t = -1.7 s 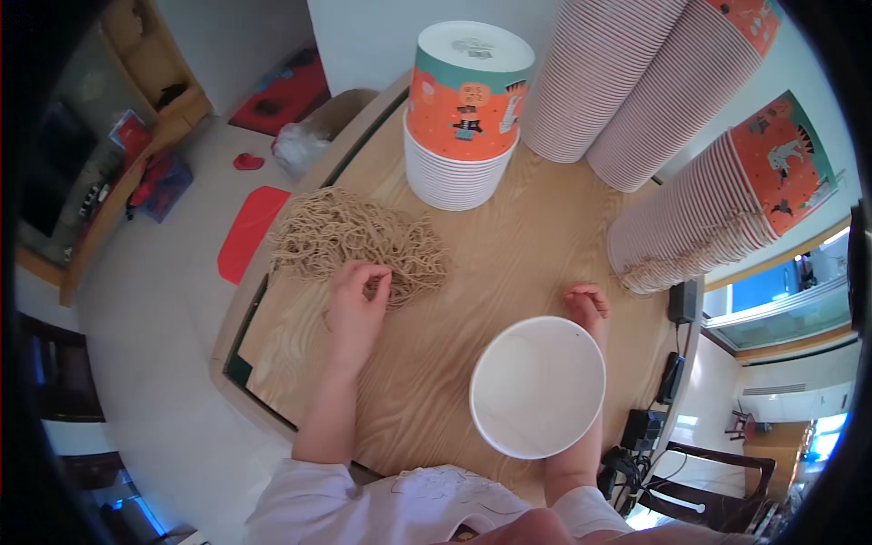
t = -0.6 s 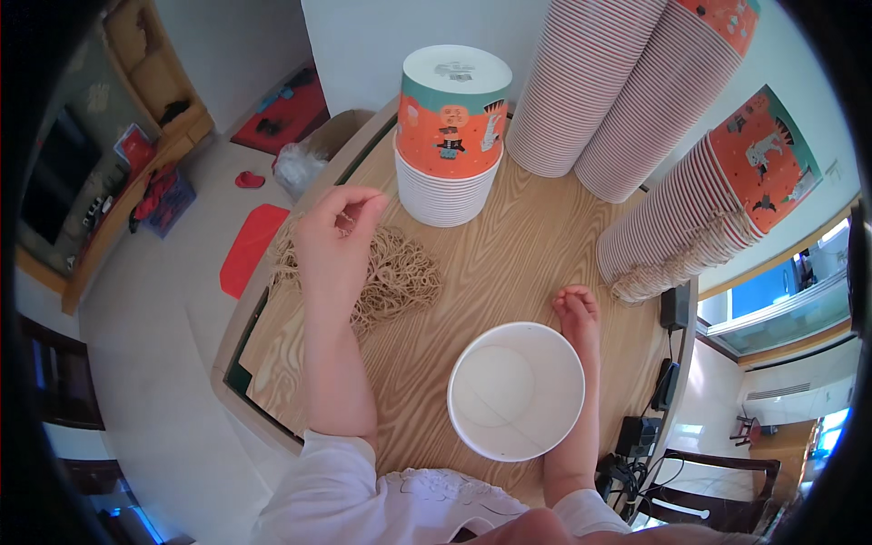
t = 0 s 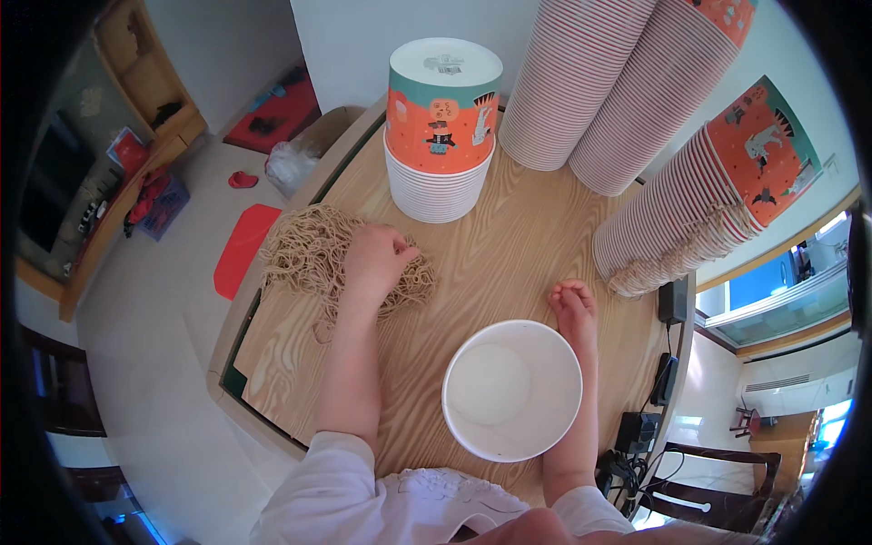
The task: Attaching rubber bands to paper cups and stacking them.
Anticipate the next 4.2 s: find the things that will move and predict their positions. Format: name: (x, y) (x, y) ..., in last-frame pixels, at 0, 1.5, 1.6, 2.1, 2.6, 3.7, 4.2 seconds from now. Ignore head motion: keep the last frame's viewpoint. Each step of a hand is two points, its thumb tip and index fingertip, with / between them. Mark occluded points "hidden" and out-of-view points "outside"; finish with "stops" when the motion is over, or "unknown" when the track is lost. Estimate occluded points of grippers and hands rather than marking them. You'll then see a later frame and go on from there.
tan twine strand: (409, 253) (548, 317) (543, 290) (546, 305) (549, 320) (559, 335) (569, 335)
left hand: (406, 251)/(398, 250) (516, 302)/(509, 295) (490, 276)/(483, 271) (563, 371)/(589, 323) (475, 319)/(469, 253) (556, 357)/(572, 320) (550, 341)/(549, 333)
right hand: (564, 291)/(564, 284) (580, 331)/(580, 322) (599, 327)/(601, 319) (559, 343)/(568, 333) (582, 334)/(589, 326) (564, 348)/(572, 337) (577, 341)/(587, 343)

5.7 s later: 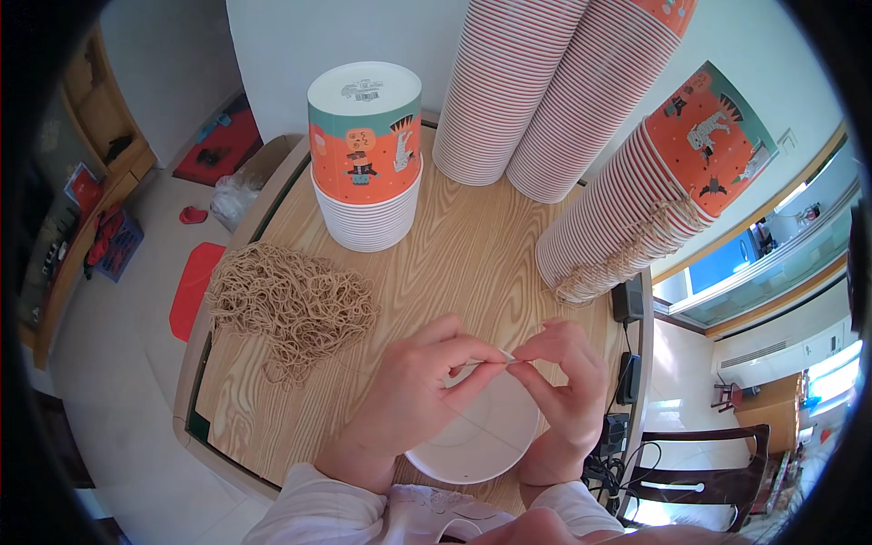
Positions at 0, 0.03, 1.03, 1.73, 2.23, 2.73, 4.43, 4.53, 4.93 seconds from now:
orange printed paper cup with white inside: (480, 425) (480, 425) (480, 425) (480, 425) (480, 425) (468, 328) (428, 364) stops
tan twine strand: (508, 358) (508, 358) (510, 363) (508, 358) (504, 353) (465, 351) (468, 341) stops
left hand: (497, 368)/(495, 357) (497, 368)/(495, 357) (497, 373)/(499, 362) (497, 365)/(496, 356) (492, 361)/(494, 350) (488, 355)/(485, 345) (488, 335)/(484, 332) (489, 335)/(485, 331) (492, 330)/(491, 321)
right hand: (509, 371)/(522, 357) (510, 370)/(522, 358) (509, 367)/(522, 368) (509, 367)/(519, 359) (510, 361)/(520, 338) (530, 331)/(531, 308) (524, 348)/(519, 321) stops

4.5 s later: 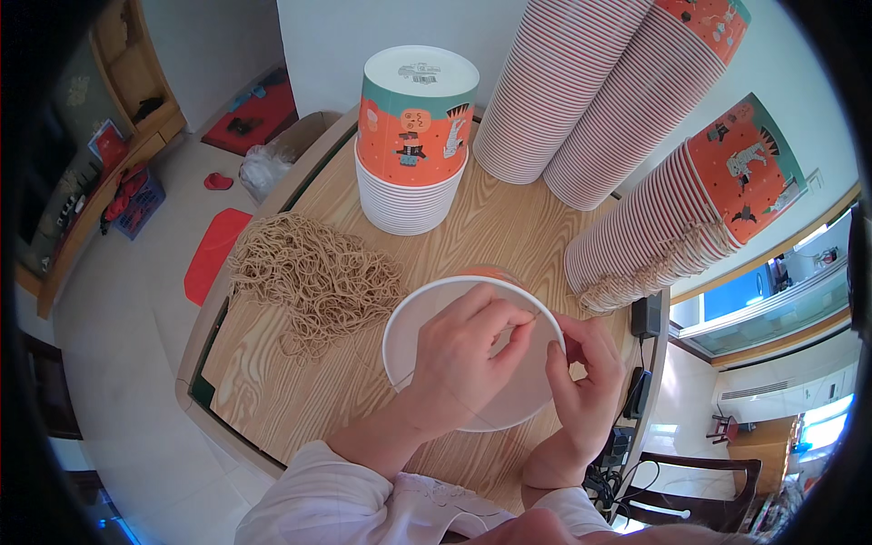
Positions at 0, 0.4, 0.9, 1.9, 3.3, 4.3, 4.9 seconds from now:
orange printed paper cup with white inside: (474, 349) (472, 349) (475, 309) (536, 277) (484, 373) (485, 440) (492, 432)
tan twine strand: (501, 334) (500, 333) (491, 324) (525, 350) (534, 340) (497, 349) (497, 359)
left hand: (521, 329)/(519, 325) (524, 325)/(525, 315) (521, 324)/(524, 312) (523, 338)/(523, 332) (502, 346)/(526, 306) (509, 351)/(509, 349) (502, 354)/(506, 360)
right hand: (552, 346)/(551, 320) (548, 350)/(549, 320) (537, 355)/(545, 324) (535, 348)/(552, 314) (542, 350)/(549, 342) (528, 346)/(531, 337) (520, 354)/(513, 329)

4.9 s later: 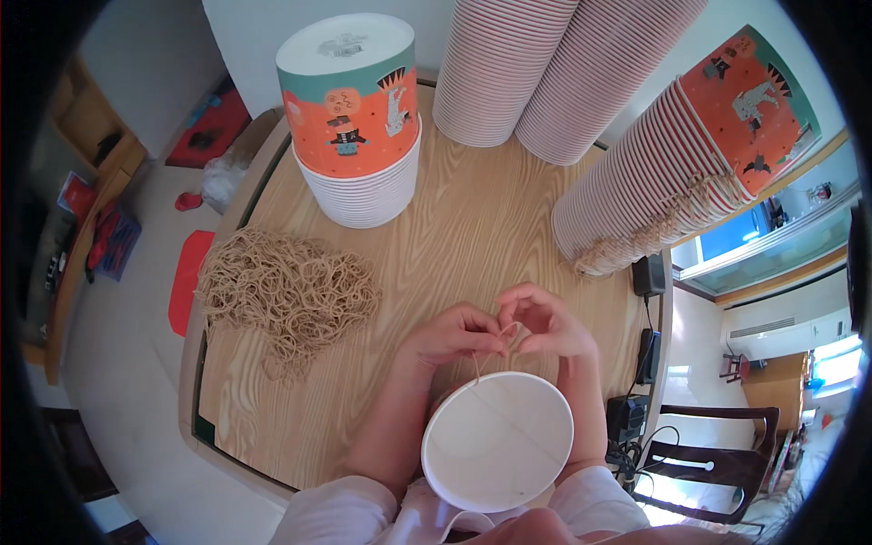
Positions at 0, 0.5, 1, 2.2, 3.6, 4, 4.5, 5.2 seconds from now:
orange printed paper cup with white inside: (496, 439) (497, 434) (490, 425) (498, 416) (499, 415) (501, 405) (501, 402) (501, 411)
tan twine strand: (493, 352) (496, 357) (506, 342) (501, 329) (506, 327) (505, 321) (500, 314) (498, 329)
left hand: (499, 344)/(504, 350) (504, 344)/(504, 350) (497, 323)/(490, 328) (504, 325)/(512, 317) (489, 327)/(503, 316) (498, 330)/(502, 327) (487, 303)/(493, 311) (483, 302)/(496, 307)
right hand: (517, 345)/(507, 316) (514, 333)/(511, 330) (519, 307)/(518, 322) (535, 293)/(511, 291) (494, 308)/(492, 307) (510, 306)/(505, 309) (514, 310)/(514, 304) (493, 325)/(488, 313)

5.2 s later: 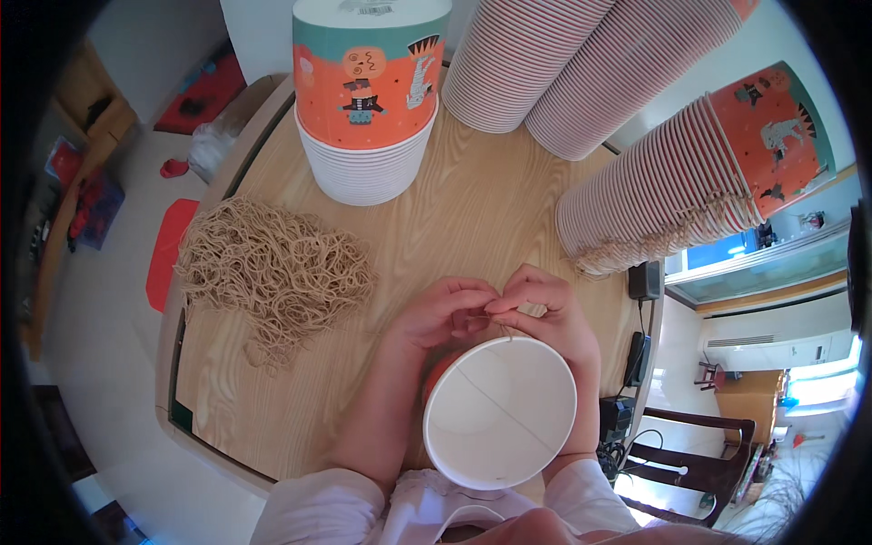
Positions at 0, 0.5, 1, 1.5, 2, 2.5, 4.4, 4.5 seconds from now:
left hand: (484, 294)/(497, 301) (490, 306)/(501, 305) (492, 303)/(502, 304) (489, 295)/(492, 298) (481, 288)/(486, 291) (498, 321)/(503, 311) (498, 311)/(503, 312) (498, 310)/(503, 311)
right hand: (495, 321)/(491, 308) (499, 319)/(494, 297) (501, 316)/(500, 296) (514, 336)/(509, 331) (522, 330)/(519, 323) (520, 326)/(517, 318) (515, 312)/(513, 303) (515, 311)/(514, 302)

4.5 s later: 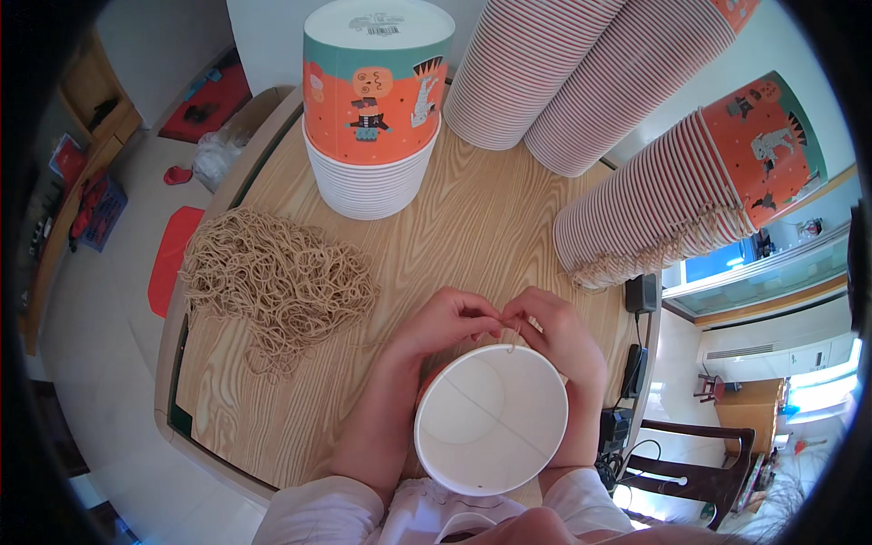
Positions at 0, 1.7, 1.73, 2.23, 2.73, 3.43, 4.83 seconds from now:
orange printed paper cup with white inside: (490, 418) (491, 418) (491, 418) (491, 417) (490, 417) (491, 417) (483, 436)
tan twine strand: (507, 334) (506, 331) (506, 330) (508, 326) (506, 329) (509, 326) (512, 361)
left hand: (496, 323)/(501, 324) (496, 320)/(503, 313) (496, 319)/(503, 313) (492, 320)/(497, 319) (495, 323)/(499, 319) (491, 317)/(497, 312) (492, 346)/(504, 335)
right hand: (512, 323)/(511, 314) (516, 323)/(514, 313) (516, 322)/(515, 313) (521, 319)/(521, 311) (512, 323)/(514, 311) (516, 324)/(512, 311) (517, 358)/(509, 347)

